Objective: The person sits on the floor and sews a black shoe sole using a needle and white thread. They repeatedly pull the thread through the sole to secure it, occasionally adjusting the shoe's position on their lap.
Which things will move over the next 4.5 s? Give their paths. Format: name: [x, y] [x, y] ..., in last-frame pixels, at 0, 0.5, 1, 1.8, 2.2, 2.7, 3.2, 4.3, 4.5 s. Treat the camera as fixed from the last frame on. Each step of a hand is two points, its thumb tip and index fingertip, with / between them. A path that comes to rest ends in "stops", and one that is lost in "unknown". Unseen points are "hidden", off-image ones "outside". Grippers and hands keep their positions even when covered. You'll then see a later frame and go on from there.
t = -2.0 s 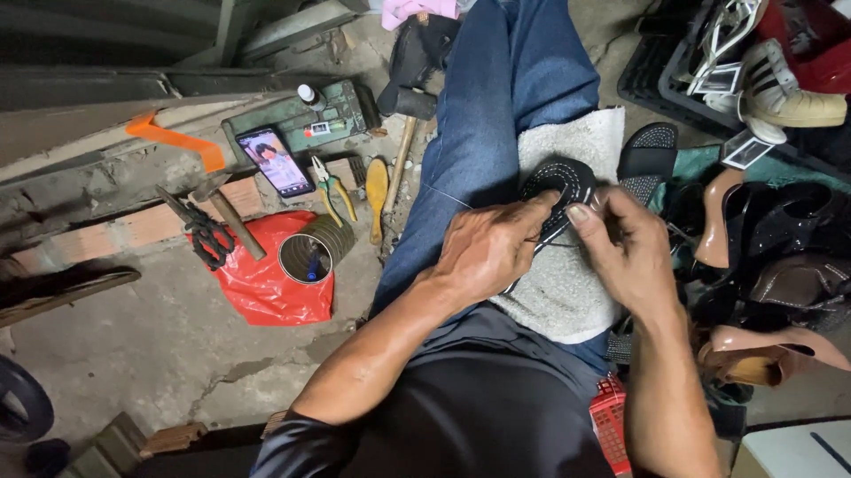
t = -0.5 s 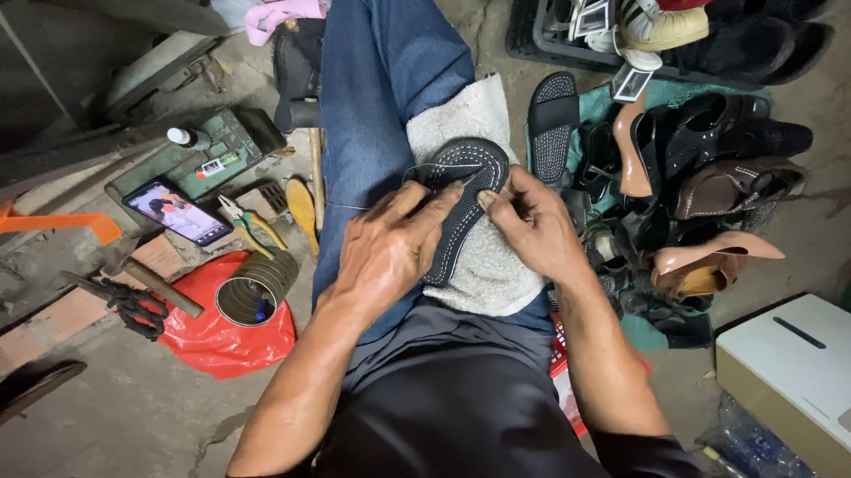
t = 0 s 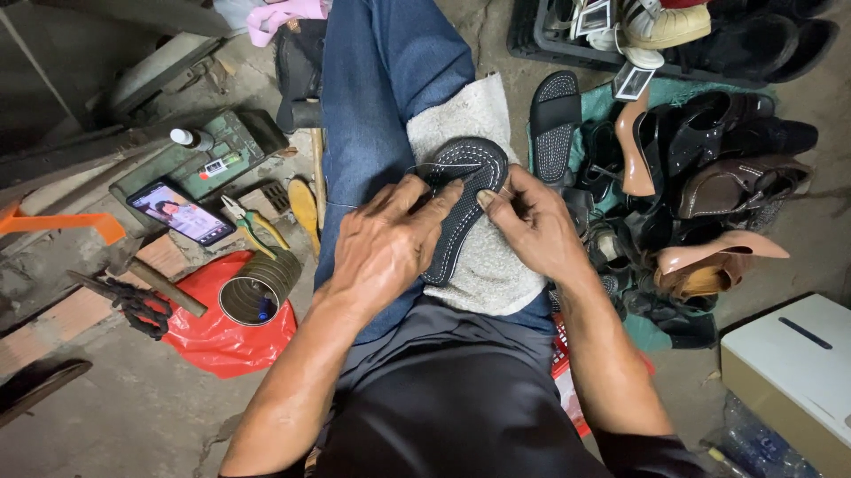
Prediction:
black shoe sole with white stitching: [459, 206] [458, 204] [447, 208] [444, 202] [451, 200] [446, 201] [439, 208] stops
sewing awl needle: [463, 182] [464, 180] hidden hidden hidden hidden hidden [399, 187] [401, 188]
white thread: [348, 206] [347, 203] hidden hidden [495, 146] hidden hidden [412, 167] [416, 168]
left hand: [431, 216]/[463, 192] [430, 212]/[464, 191] [421, 187]/[449, 184] [420, 183]/[457, 151] [423, 183]/[463, 150] [415, 176]/[450, 153] [447, 173]/[420, 169] [393, 201]/[385, 183] [398, 201]/[387, 174]
right hand: [485, 202]/[494, 208] [483, 201]/[495, 208] [470, 197]/[490, 204] [506, 186]/[502, 173] [501, 167]/[495, 142] [490, 183]/[487, 143] [485, 191]/[465, 138] [456, 201]/[476, 136] [446, 204]/[475, 137]

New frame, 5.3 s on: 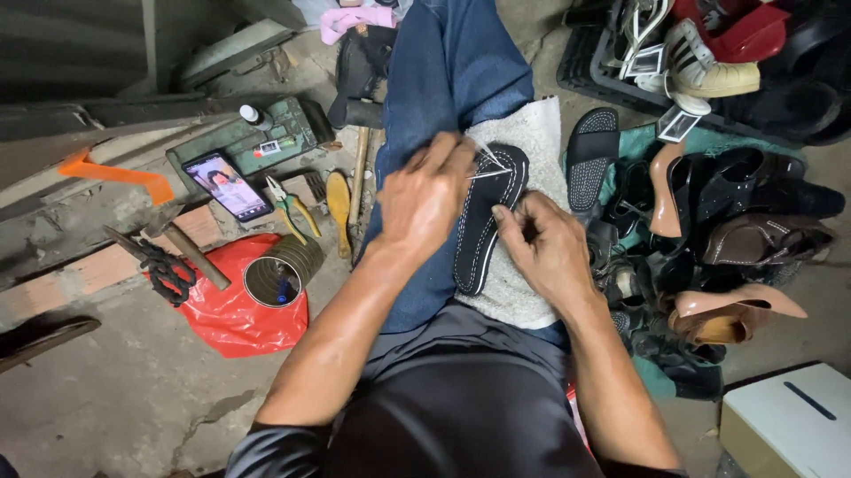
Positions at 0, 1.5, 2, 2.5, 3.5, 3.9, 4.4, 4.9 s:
black shoe sole with white stitching: [485, 215] [494, 214] [497, 212] [495, 213] [544, 385] [565, 468] [571, 373] [552, 318]
sewing awl needle: [481, 175] [503, 227] [509, 231] [489, 227] [413, 405] [424, 404] [438, 402] [433, 466]
white thread: [489, 158] [413, 196] [417, 195] [412, 195] [557, 388] [570, 472] [528, 354] [554, 328]
left hand: [465, 164]/[467, 153] [495, 202]/[492, 221] [493, 202]/[496, 212] [486, 219]/[501, 204] [472, 421]/[459, 412] outside [421, 432]/[450, 409] [489, 457]/[508, 440]
right hand: [498, 214]/[518, 234] [627, 172]/[602, 191] [534, 216]/[533, 191] [493, 234]/[514, 207] [587, 417]/[584, 388] outside [587, 373]/[610, 344] [552, 313]/[590, 288]

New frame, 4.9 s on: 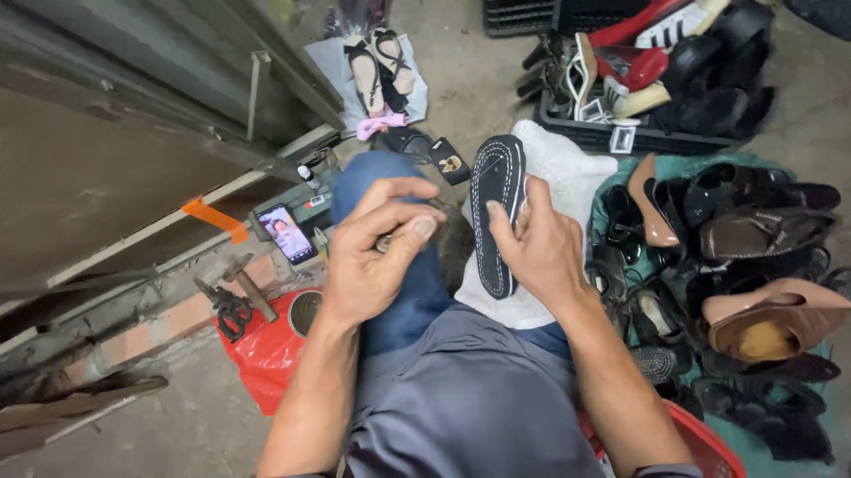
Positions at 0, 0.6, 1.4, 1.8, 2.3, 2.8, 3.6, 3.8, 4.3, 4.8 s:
black shoe sole with white stitching: [497, 215] [470, 193] [490, 207] [521, 214] [521, 215] [511, 210] [452, 216] [452, 221] [459, 226] [457, 227]
sewing awl needle: [399, 236] [403, 192] [387, 189] [491, 169] [499, 165] [490, 173] [435, 180] [436, 183] [439, 183] [439, 191]
white thread: [476, 181] [454, 173] [419, 171] [414, 159] [414, 158] [414, 155] stops
left hand: [429, 220]/[444, 222] [412, 189]/[420, 203] [396, 193]/[400, 165] [461, 194]/[484, 180] [466, 186]/[495, 173] [449, 204]/[482, 171] [424, 181]/[428, 195] [429, 182]/[433, 195] [430, 181]/[434, 195] [442, 192]/[432, 202]
right hand: [493, 206]/[518, 190] [480, 203]/[507, 209] [496, 198]/[505, 198] [518, 206]/[517, 205] [517, 205]/[524, 209] [507, 209]/[509, 190] [523, 174]/[525, 184] [506, 167]/[509, 159] [482, 193]/[473, 189] [472, 200]/[458, 167]

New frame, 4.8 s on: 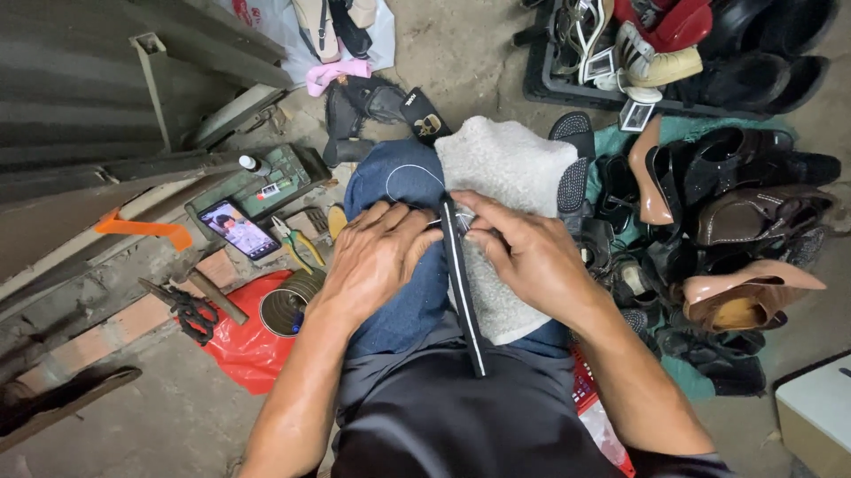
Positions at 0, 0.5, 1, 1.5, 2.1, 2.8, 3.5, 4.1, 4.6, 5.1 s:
black shoe sole with white stitching: [461, 284] [456, 271] [461, 281] [471, 285] [467, 292] [466, 281] [465, 264] [543, 241] [557, 245] [554, 243]
sewing awl needle: [435, 223] [382, 230] [424, 247] [458, 240] [308, 281] [441, 232] hidden hidden hidden hidden
white thread: [410, 166] [402, 186] [406, 182] [407, 177] [384, 249] [493, 245] [388, 217] [430, 211] [442, 215] [438, 211]
left hand: [440, 230]/[426, 233] [396, 241]/[371, 256] [427, 257]/[430, 248] [449, 231]/[443, 237] [307, 295]/[312, 285] [435, 247]/[436, 257] [258, 258]/[248, 242] [247, 233]/[207, 206] [234, 228]/[214, 215] [260, 237]/[245, 225]
right hand: [477, 238]/[460, 195] [484, 260]/[492, 273] [444, 270]/[469, 215] [473, 265]/[486, 228] [493, 269]/[502, 255] [547, 253]/[543, 282] [446, 345]/[459, 268] [581, 267]/[585, 223] [590, 270]/[592, 229] [586, 270]/[591, 230]

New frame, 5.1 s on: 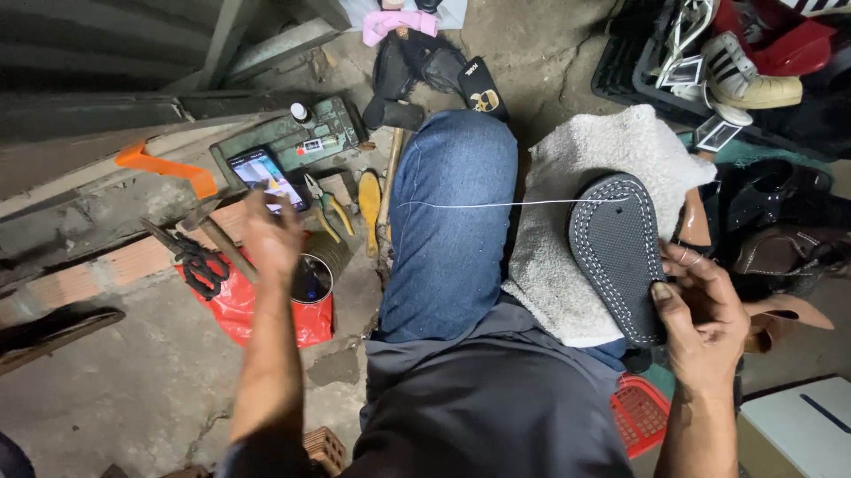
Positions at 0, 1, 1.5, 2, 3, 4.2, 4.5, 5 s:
black shoe sole with white stitching: [620, 258] [655, 328] [708, 288] [700, 292] [655, 337] [568, 358] [536, 317] [524, 292]
sewing awl needle: hidden hidden hidden [629, 258] [598, 258] [566, 267] [521, 234] [519, 224]
white thread: [503, 204] [434, 207] [435, 210] [482, 218] [457, 218] [431, 211] [567, 298] [544, 233]
left hand: [284, 200]/[268, 184] [564, 250]/[571, 229] [538, 265]/[551, 222] [583, 287]/[621, 267] [556, 289]/[596, 274] [544, 269]/[552, 273] [510, 243]/[512, 239] [510, 225]/[506, 230]
right hand: [661, 294]/[675, 253] [766, 316]/[751, 298] [685, 291]/[693, 274] [673, 293]/[693, 277] [591, 306]/[632, 286] [588, 281]/[586, 277] [613, 318]/[593, 311] [557, 259]/[549, 217]

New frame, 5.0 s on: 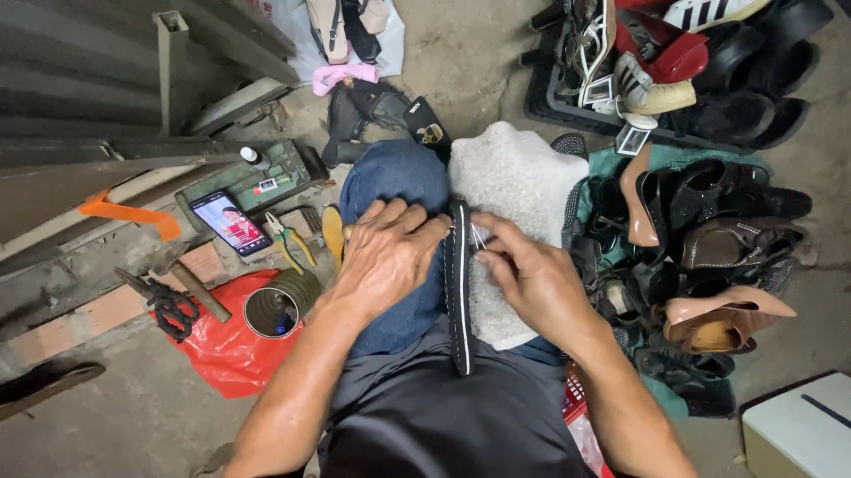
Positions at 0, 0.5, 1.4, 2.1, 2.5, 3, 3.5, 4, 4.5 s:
black shoe sole with white stitching: [459, 287] [461, 285] [450, 282] [472, 283] [465, 287] [465, 287] [465, 287] [465, 267] [470, 265]
sewing awl needle: [449, 228] [345, 245] [419, 265] [472, 239] [350, 285] [416, 253] [423, 239] hidden hidden
white thread: [477, 236] [410, 237] [437, 237] [465, 217] [414, 257] [437, 231] [439, 236] [409, 230] [409, 230]
left hand: [439, 229]/[441, 235] [376, 259]/[332, 261] [428, 272]/[435, 262] [457, 229]/[467, 219] [356, 292]/[364, 291] [436, 251]/[434, 216] [422, 245]/[433, 239] [238, 234]/[221, 220] [222, 224]/[213, 207]
right hand: [486, 256]/[473, 219] [493, 262]/[495, 232] [441, 278]/[461, 219] [471, 269]/[495, 276] [531, 255]/[533, 257] [479, 252]/[478, 217] [490, 274]/[477, 267] [441, 333]/[485, 246] [458, 329]/[487, 251]

